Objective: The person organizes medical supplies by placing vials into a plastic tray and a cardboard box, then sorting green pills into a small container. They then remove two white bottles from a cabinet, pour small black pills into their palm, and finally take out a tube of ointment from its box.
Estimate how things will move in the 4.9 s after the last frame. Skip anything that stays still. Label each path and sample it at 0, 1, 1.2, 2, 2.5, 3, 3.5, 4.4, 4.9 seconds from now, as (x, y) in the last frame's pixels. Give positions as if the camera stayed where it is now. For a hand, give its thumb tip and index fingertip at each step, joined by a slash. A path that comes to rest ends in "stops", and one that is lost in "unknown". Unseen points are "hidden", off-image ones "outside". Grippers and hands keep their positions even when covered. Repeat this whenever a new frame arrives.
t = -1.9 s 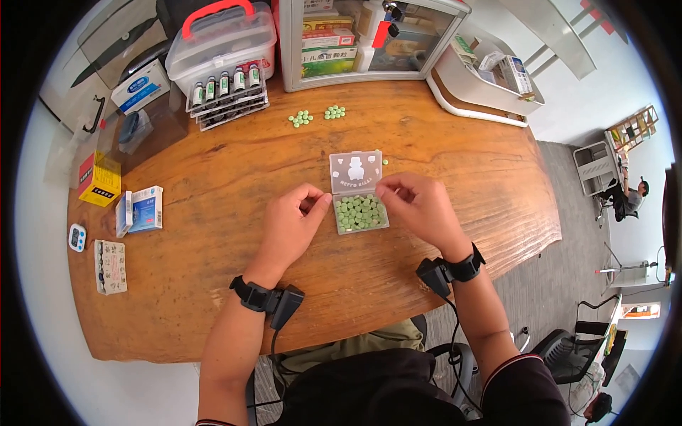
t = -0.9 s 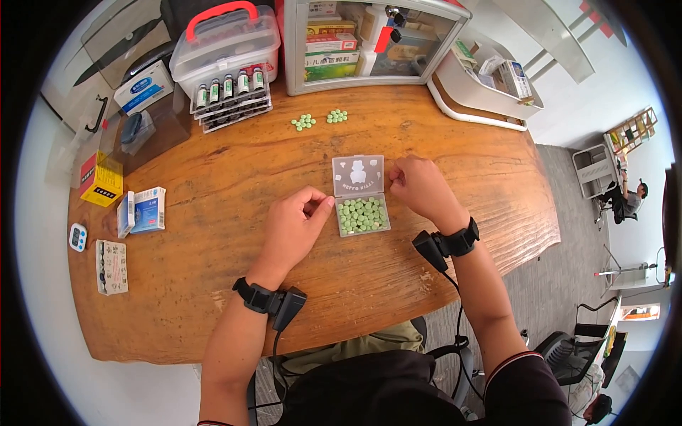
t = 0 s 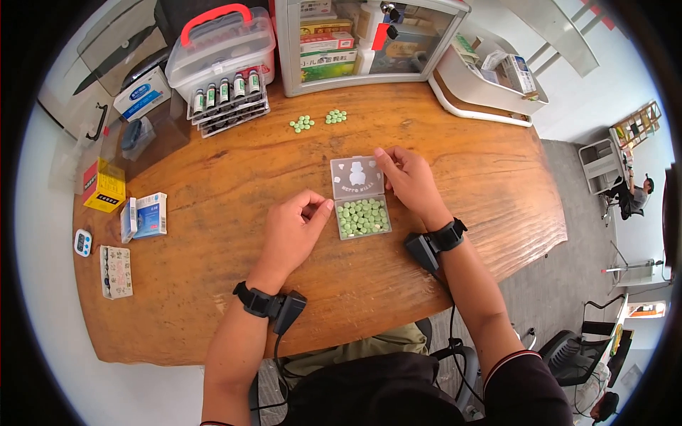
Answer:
bunch of green pills: (336, 116) (336, 116) (334, 124) (324, 165) (317, 200) (318, 199) (327, 197) stops
left hand: (330, 203)/(324, 208) (348, 122)/(348, 107) (356, 131)/(354, 108) (329, 216)/(328, 188) (308, 211)/(310, 192) (306, 209)/(305, 200) (298, 217)/(295, 211) (363, 207)/(365, 191) (316, 208)/(314, 193)
right hand: (377, 154)/(380, 167) (400, 146)/(395, 160) (400, 147)/(396, 159) (379, 161)/(379, 173) (384, 156)/(382, 170) stops

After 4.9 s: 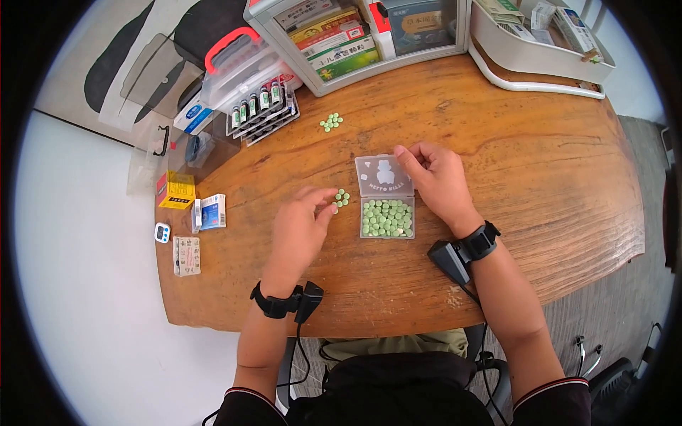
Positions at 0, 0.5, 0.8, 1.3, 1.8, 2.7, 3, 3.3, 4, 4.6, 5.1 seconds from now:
bunch of green pills: (341, 198) (341, 198) (341, 198) (341, 198) (343, 201) (351, 204) (351, 204) (351, 204) (351, 204) (355, 207) (345, 213)
left hand: (335, 207)/(334, 193) (328, 216)/(330, 204) (342, 216)/(345, 201) (342, 205)/(345, 187) (340, 209)/(340, 196) (331, 214)/(331, 208) (347, 216)/(347, 206) (369, 217)/(370, 204) (354, 224)/(355, 213) (353, 212)/(356, 198) (347, 219)/(344, 213)

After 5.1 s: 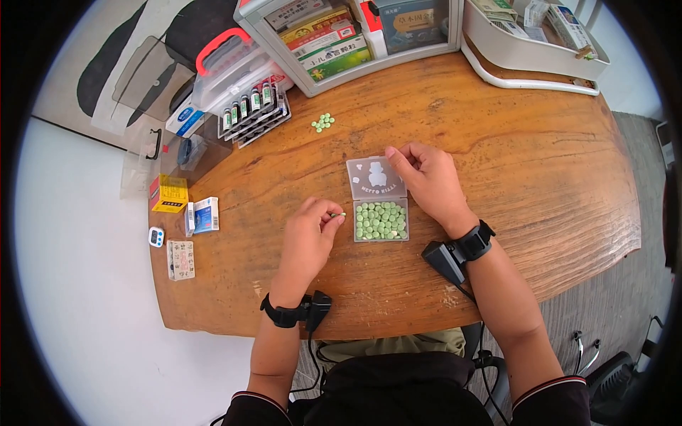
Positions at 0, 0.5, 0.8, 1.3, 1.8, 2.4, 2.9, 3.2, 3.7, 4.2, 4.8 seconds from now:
left hand: (340, 219)/(337, 214) (341, 217)/(338, 211) (362, 219)/(360, 209) (359, 220)/(359, 206) (338, 228)/(338, 220) (340, 199)/(341, 184) (295, 195)/(302, 191) (281, 188)/(287, 177) (277, 188)/(278, 178) (275, 188)/(279, 182) (268, 186)/(271, 184)

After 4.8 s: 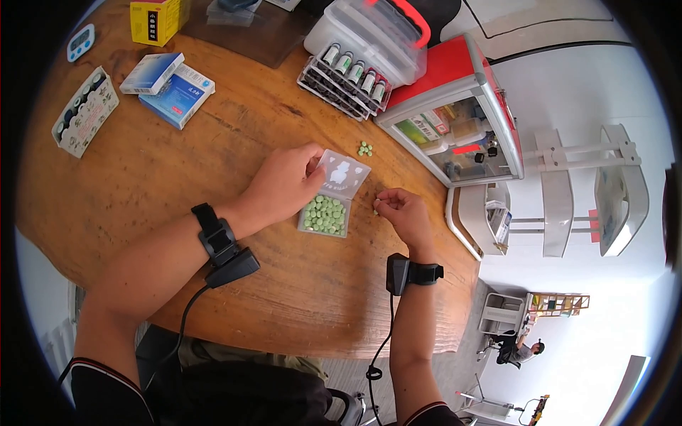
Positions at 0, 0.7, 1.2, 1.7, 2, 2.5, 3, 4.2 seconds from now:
right hand: (377, 203)/(378, 199) (381, 200)/(374, 197) (373, 208)/(378, 203) (366, 212)/(365, 207) (363, 205)/(362, 198) (366, 205)/(365, 202) (368, 159)/(374, 147) (363, 180)/(363, 174)

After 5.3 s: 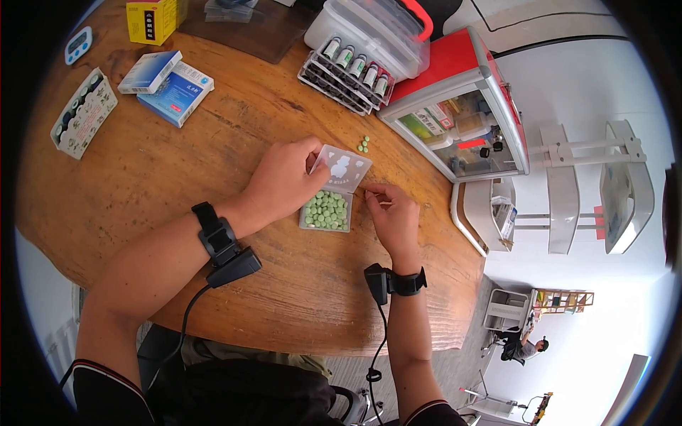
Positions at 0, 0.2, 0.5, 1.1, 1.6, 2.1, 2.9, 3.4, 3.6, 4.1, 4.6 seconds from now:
bunch of green pills: (364, 144) (364, 144) (364, 144) (364, 144) (364, 144) (368, 151) (379, 191) (382, 197) (380, 200) hidden hidden
right hand: (369, 194)/(371, 188) (363, 198)/(364, 191) (357, 210)/(362, 199) (355, 246)/(358, 235) (373, 175)/(376, 167) (358, 149)/(365, 144) (380, 192)/(380, 189) (383, 199)/(383, 195) (387, 192)/(386, 187) (353, 203)/(351, 195) (360, 197)/(354, 187)

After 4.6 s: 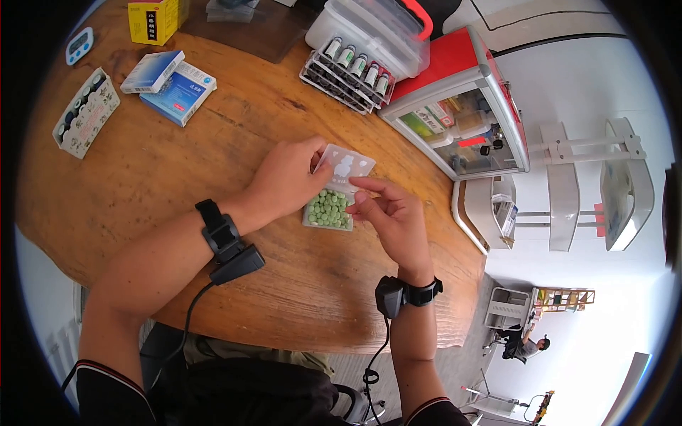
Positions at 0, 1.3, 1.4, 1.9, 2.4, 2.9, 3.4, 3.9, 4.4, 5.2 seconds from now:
small clear plastic pill box with hinged lid: (336, 189) (336, 189) (336, 189) (336, 189) (336, 189) (335, 192) (330, 199) (357, 231) (355, 228) (345, 123)
left hand: (329, 166)/(324, 163) (328, 166)/(321, 165) (328, 166)/(322, 165) (330, 166)/(324, 164) (332, 170)/(328, 165) (332, 178)/(331, 171) (326, 192)/(321, 179) (346, 246)/(357, 210) (343, 282)/(365, 221) (281, 282)/(281, 232)
right hand: (362, 194)/(356, 185) (378, 213)/(380, 207) (378, 213)/(380, 208) (367, 209)/(367, 200) (355, 220)/(374, 193) (365, 228)/(371, 205) (369, 233)/(371, 216) (415, 228)/(389, 219) (409, 229)/(384, 228) (383, 225)/(376, 221)

